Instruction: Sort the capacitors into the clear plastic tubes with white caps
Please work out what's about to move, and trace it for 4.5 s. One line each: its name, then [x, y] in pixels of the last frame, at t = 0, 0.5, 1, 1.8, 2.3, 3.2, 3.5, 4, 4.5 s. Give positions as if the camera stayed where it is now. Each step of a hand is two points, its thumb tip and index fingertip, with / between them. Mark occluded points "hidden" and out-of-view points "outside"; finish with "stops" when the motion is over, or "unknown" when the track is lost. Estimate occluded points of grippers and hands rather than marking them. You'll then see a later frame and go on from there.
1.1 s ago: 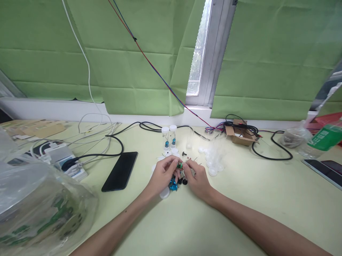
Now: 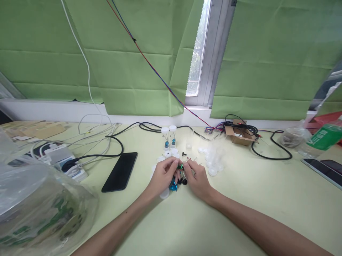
right hand: [185, 163]/[187, 175] [182, 166]/[182, 164] [184, 164]/[186, 175] [182, 166]/[181, 169] [186, 163]/[187, 177] [185, 165]/[187, 176] [187, 163]/[187, 177] [182, 167]/[181, 165] [185, 164]/[186, 175]

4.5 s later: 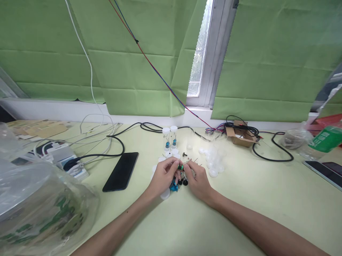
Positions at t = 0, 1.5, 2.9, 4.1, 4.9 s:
green capacitor with black base and metal lead: [181, 167] [182, 169] [178, 168] [171, 163] [166, 161]
left hand: [182, 161]/[182, 168] [183, 161]/[184, 168] [180, 160]/[181, 167] [178, 160]/[179, 157] [175, 157]/[175, 156]
right hand: [185, 165]/[186, 175] [187, 164]/[188, 178] [183, 167]/[183, 174] [179, 171]/[177, 174] [188, 168]/[188, 175]

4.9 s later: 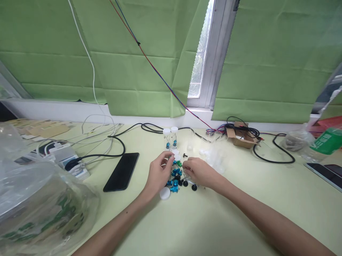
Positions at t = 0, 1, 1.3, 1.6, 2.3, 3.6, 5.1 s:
green capacitor with black base and metal lead: [167, 162] [168, 162] [174, 162] [178, 165] [186, 163] [185, 179] [187, 155]
clear plastic tube: [190, 144] [190, 144] [190, 144] hidden hidden hidden [172, 166]
left hand: [175, 158]/[176, 157] [176, 158]/[177, 160] [180, 163]/[179, 160] [183, 168]/[183, 162] [181, 163]/[181, 157] [191, 138]/[186, 136] [179, 166]/[178, 160]
right hand: [188, 169]/[188, 176] [185, 175]/[190, 178] [186, 162]/[187, 167] [188, 148]/[185, 146] [189, 148]/[189, 151] [183, 162]/[187, 168] [199, 135]/[201, 143]

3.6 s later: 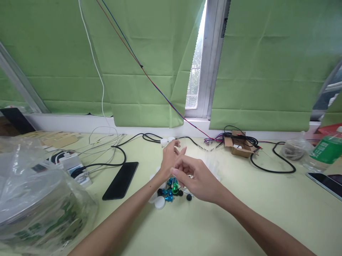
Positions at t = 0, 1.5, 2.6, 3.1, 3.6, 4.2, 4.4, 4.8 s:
green capacitor with black base and metal lead: [175, 187] [178, 164] [175, 166] [172, 168] [170, 171] stops
left hand: [187, 148]/[183, 146] [174, 175]/[173, 169] stops
right hand: [174, 171]/[177, 176] [188, 146]/[191, 153] [187, 153]/[193, 158] [182, 157]/[189, 160] [181, 158]/[187, 162] [179, 161]/[185, 164] [179, 160]/[184, 164] [184, 157]/[190, 164]

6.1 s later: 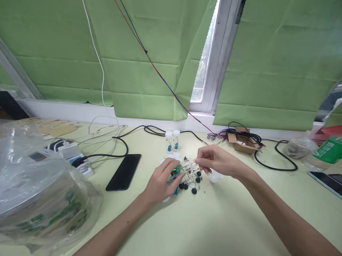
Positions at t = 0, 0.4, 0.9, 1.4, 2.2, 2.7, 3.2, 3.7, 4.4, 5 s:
green capacitor with black base and metal lead: [177, 170] [178, 172] [179, 176] [176, 178] [175, 180] [175, 180] [175, 180] hidden hidden hidden
clear plastic tube: [173, 174] [175, 176] [175, 178] [175, 178] [176, 178] [177, 178] [177, 178] [166, 161] [170, 162] [171, 162]
left hand: [182, 174]/[183, 166] [183, 176]/[184, 168] [184, 179]/[186, 169] [184, 180]/[186, 170] [185, 181]/[187, 171] [185, 181]/[186, 171] [185, 180]/[187, 171] [175, 158]/[171, 155] [177, 161]/[173, 157] [179, 163]/[174, 158]
right hand: [196, 163]/[204, 168] [197, 168]/[204, 171] [199, 171]/[186, 166] [198, 172]/[188, 170] [197, 175]/[191, 174] [195, 176]/[192, 176] [194, 175]/[193, 176] [189, 162]/[191, 167] [191, 180]/[191, 184] [193, 176]/[193, 183]

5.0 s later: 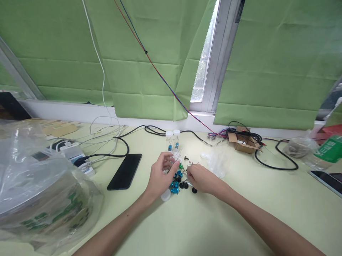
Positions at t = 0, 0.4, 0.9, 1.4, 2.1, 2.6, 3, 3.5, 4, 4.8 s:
green capacitor with black base and metal lead: hidden hidden [171, 170] [173, 173] [173, 176] [171, 170] [168, 165] [167, 164] [167, 165] hidden
clear plastic tube: [171, 161] [171, 162] [176, 163] [178, 168] [178, 170] [172, 161] [168, 158] [166, 158] [168, 157] [171, 160]
white round cap: [166, 196] [166, 196] [166, 196] [166, 196] [166, 196] [166, 196] [166, 196] [164, 198] [164, 198] [188, 149]
thin metal pin: hidden [189, 169] [193, 149] [188, 159] [185, 162] hidden hidden hidden hidden hidden
left hand: [179, 162]/[174, 157] [179, 162]/[174, 157] [180, 165]/[176, 159] [183, 171]/[181, 163] [185, 173]/[182, 165] [180, 163]/[176, 159] [170, 153]/[169, 154] [166, 152]/[167, 155] [169, 153]/[169, 155] [178, 158]/[176, 154]
right hand: [193, 176]/[193, 182] [195, 169]/[193, 174] [203, 144]/[202, 150] [194, 153]/[192, 157] [190, 155]/[187, 154] [194, 150]/[191, 150] [172, 188]/[173, 192] [165, 204]/[166, 198] [166, 202]/[164, 200] [189, 151]/[186, 145]

